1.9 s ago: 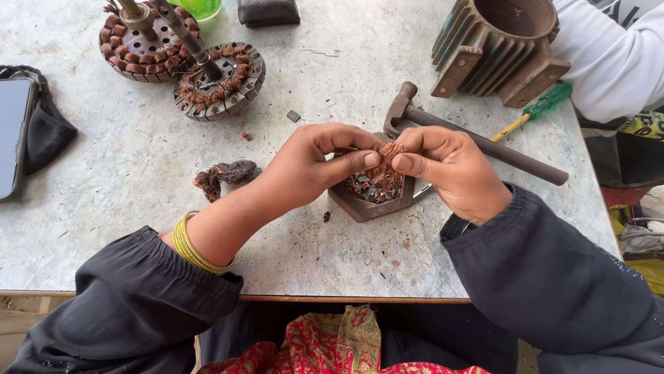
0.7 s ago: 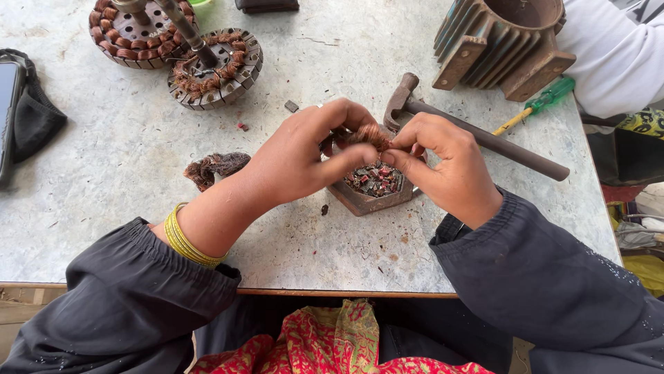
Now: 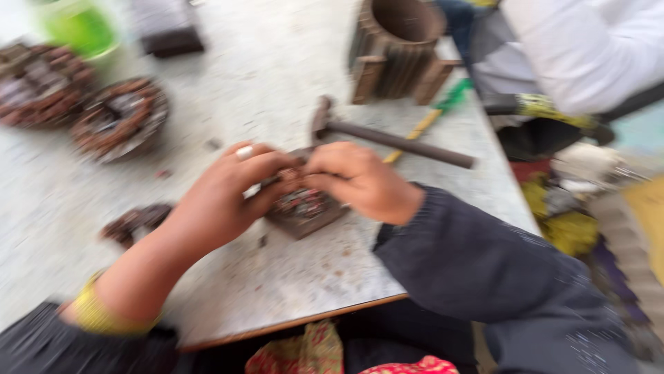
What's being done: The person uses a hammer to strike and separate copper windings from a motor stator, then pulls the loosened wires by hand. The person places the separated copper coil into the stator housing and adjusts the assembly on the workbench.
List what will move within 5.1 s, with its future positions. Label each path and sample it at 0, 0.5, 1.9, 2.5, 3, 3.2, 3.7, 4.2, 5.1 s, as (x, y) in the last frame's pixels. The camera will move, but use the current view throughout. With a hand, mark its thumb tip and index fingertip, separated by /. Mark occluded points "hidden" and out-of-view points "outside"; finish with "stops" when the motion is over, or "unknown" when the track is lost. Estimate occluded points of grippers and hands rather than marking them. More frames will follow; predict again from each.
long bundle of copper wire: (288, 179) (282, 180) (289, 200) (306, 171) (304, 176) (304, 175) (300, 164) (305, 168) (296, 128)
left hand: (290, 186)/(294, 169) (285, 193)/(284, 173) (280, 201)/(293, 183) (303, 184)/(301, 168) (301, 193)/(291, 179) (294, 191)/(282, 177) (285, 179)/(288, 160) (287, 179)/(288, 164) (252, 134)/(252, 123)
right hand: (308, 184)/(310, 178) (303, 197)/(307, 178) (325, 200)/(320, 201) (309, 193)/(315, 177) (323, 197)/(335, 183) (332, 190)/(343, 177) (337, 166)/(339, 148) (333, 180)/(342, 170) (362, 140)/(353, 131)

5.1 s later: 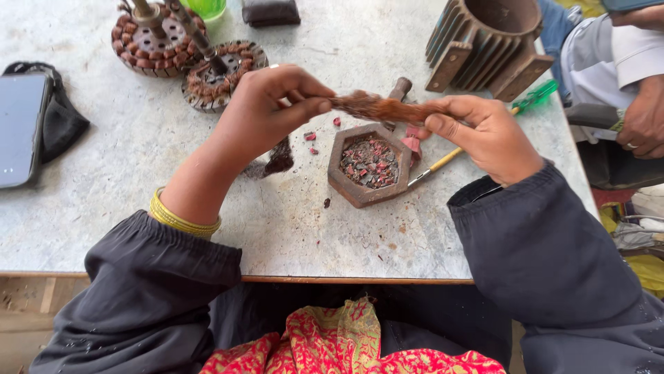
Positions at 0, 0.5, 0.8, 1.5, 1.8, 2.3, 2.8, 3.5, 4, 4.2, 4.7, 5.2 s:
long bundle of copper wire: (368, 106) (360, 114) (354, 110) (388, 30) (406, 17) (507, 20) (469, 44) (485, 44) (480, 50) (490, 57) (476, 76) (486, 57)
left hand: (329, 106)/(330, 96) (329, 110)/(332, 97) (340, 136)/(345, 87) (316, 94)/(322, 67) (356, 111)/(366, 88) (430, 144)/(428, 82) (405, 122)/(413, 111) (416, 159)/(416, 105) (415, 157)/(404, 112) (412, 152)/(406, 115) (401, 155)/(406, 120) (407, 166)/(398, 128)
right hand: (431, 126)/(422, 116) (395, 153)/(396, 117) (391, 141)/(388, 116) (426, 116)/(427, 95) (411, 134)/(415, 87) (459, 103)/(475, 76) (444, 131)/(445, 85) (428, 138)/(432, 115) (412, 150)/(421, 128) (418, 146)/(427, 126) (423, 147)/(428, 117) (405, 156)/(406, 130)

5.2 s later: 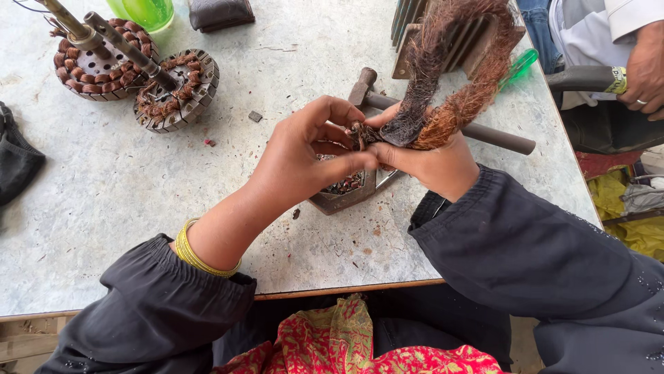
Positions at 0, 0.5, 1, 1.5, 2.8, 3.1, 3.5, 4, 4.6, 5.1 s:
long bundle of copper wire: (441, 36) (459, 41) (459, 38) (348, 58) (207, 140) (222, 148) (219, 144) (221, 146) (219, 148) (224, 149)
left hand: (370, 164)/(357, 124) (357, 154)/(352, 120) (368, 154)/(355, 109) (392, 205)/(401, 119) (350, 177)/(349, 123) (359, 178)/(359, 126) (356, 176)/(360, 125) (331, 142)/(345, 130) (344, 151)/(349, 110) (336, 134)/(348, 119)
right hand: (371, 152)/(369, 124) (381, 140)/(383, 124) (396, 117)/(389, 96) (374, 145)/(349, 135) (373, 136)/(374, 120) (385, 131)/(385, 115) (365, 150)/(366, 134) (366, 145)/(367, 135) (359, 144)/(358, 122) (358, 143)/(368, 133)

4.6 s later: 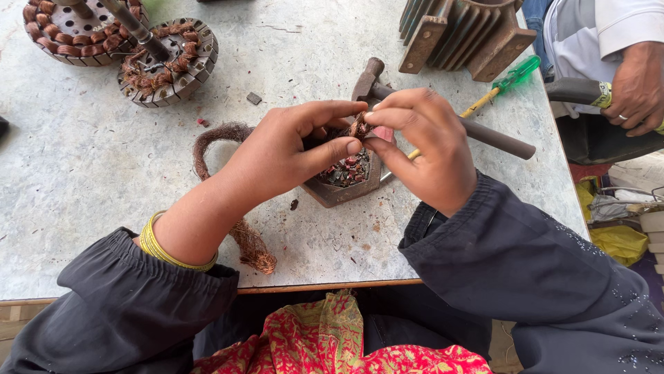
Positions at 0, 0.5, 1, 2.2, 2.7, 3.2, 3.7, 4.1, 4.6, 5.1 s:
long bundle of copper wire: (223, 133) (229, 135) (223, 135) (320, 139) (325, 139) (304, 123) (320, 140) (327, 140) (327, 136) (285, 124)
left hand: (356, 147)/(362, 105) (348, 128)/(360, 114) (351, 135)/(357, 103) (341, 162)/(333, 117) (340, 164)/(341, 118) (333, 139)/(334, 97) (334, 163)/(344, 118) (343, 167)/(347, 125) (334, 156)/(339, 120) (308, 133)/(318, 93)
right hand: (370, 141)/(373, 118) (369, 139)/(381, 130) (370, 132)/(374, 114) (361, 148)/(374, 136) (360, 151)/(368, 137) (365, 140)/(361, 142) (356, 154)/(366, 132) (359, 158)/(371, 142) (361, 152)/(379, 159) (345, 169)/(355, 124)

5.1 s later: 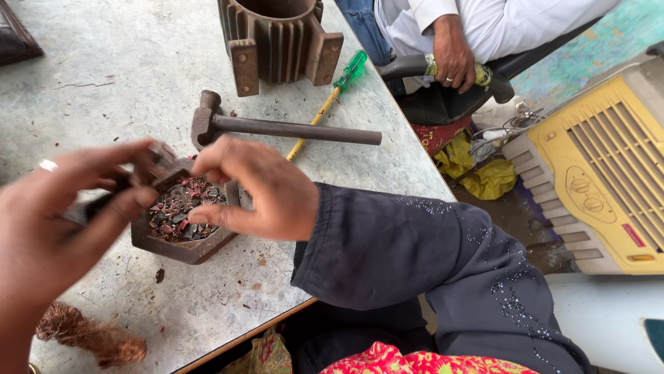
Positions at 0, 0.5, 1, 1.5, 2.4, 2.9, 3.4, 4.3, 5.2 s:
long bundle of copper wire: (109, 197) (17, 224) (22, 222) (16, 232) (114, 178) outside outside outside outside
metal claw hammer: (280, 129) (280, 129) (280, 129) (280, 129) (280, 129) (280, 129) (274, 124) (217, 140) (213, 144)
left hand: (146, 197)/(141, 151) (182, 222)/(196, 175) (187, 212)/(194, 190) (191, 201)/(198, 185) (146, 177)/(154, 163) (148, 178)/(152, 156) (159, 173)/(153, 149) (162, 175)/(153, 162) (158, 173)/(146, 155)
right hand: (196, 224)/(192, 173) (205, 222)/(200, 172) (206, 222)/(213, 188) (212, 220)/(221, 195) (225, 186)/(233, 177) (245, 146)/(244, 113) (259, 133)/(250, 111) (235, 156)/(217, 123) (230, 164)/(208, 122)

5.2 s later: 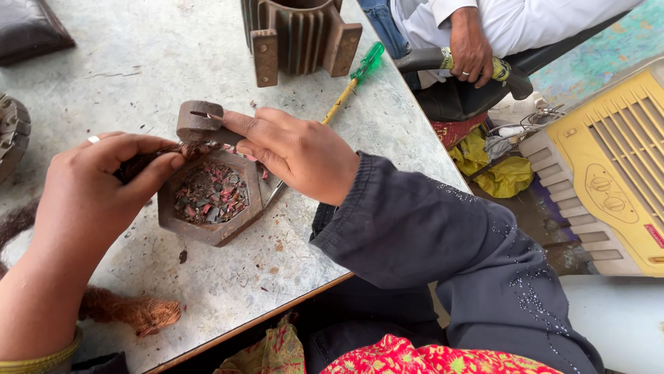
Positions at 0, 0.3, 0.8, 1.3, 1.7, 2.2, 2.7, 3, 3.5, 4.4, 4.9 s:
long bundle of copper wire: (19, 220) (18, 219) (13, 221) (12, 221) (5, 225) outside outside outside outside outside outside
metal claw hammer: (230, 134) (243, 131) (238, 134) (237, 137) (244, 148) (247, 124) (236, 135) (228, 134) (216, 158) (187, 168) (188, 163)
left hand: (176, 162)/(166, 144) (175, 166)/(168, 147) (173, 170)/(166, 150) (178, 171)/(169, 149) (169, 170)/(167, 148) (170, 163)/(172, 146) (169, 166)/(171, 149) (169, 164)/(169, 148) (166, 166)/(164, 149) (163, 166)/(166, 150) (172, 157)/(172, 141)
right hand: (246, 155)/(226, 113) (248, 146)/(235, 111) (242, 149)/(234, 117) (243, 156)/(233, 121) (243, 173)/(236, 123) (260, 142)/(252, 101) (260, 140)/(255, 100) (264, 139)/(256, 106) (255, 151)/(237, 125) (244, 161)/(232, 131) (247, 150)/(235, 118)

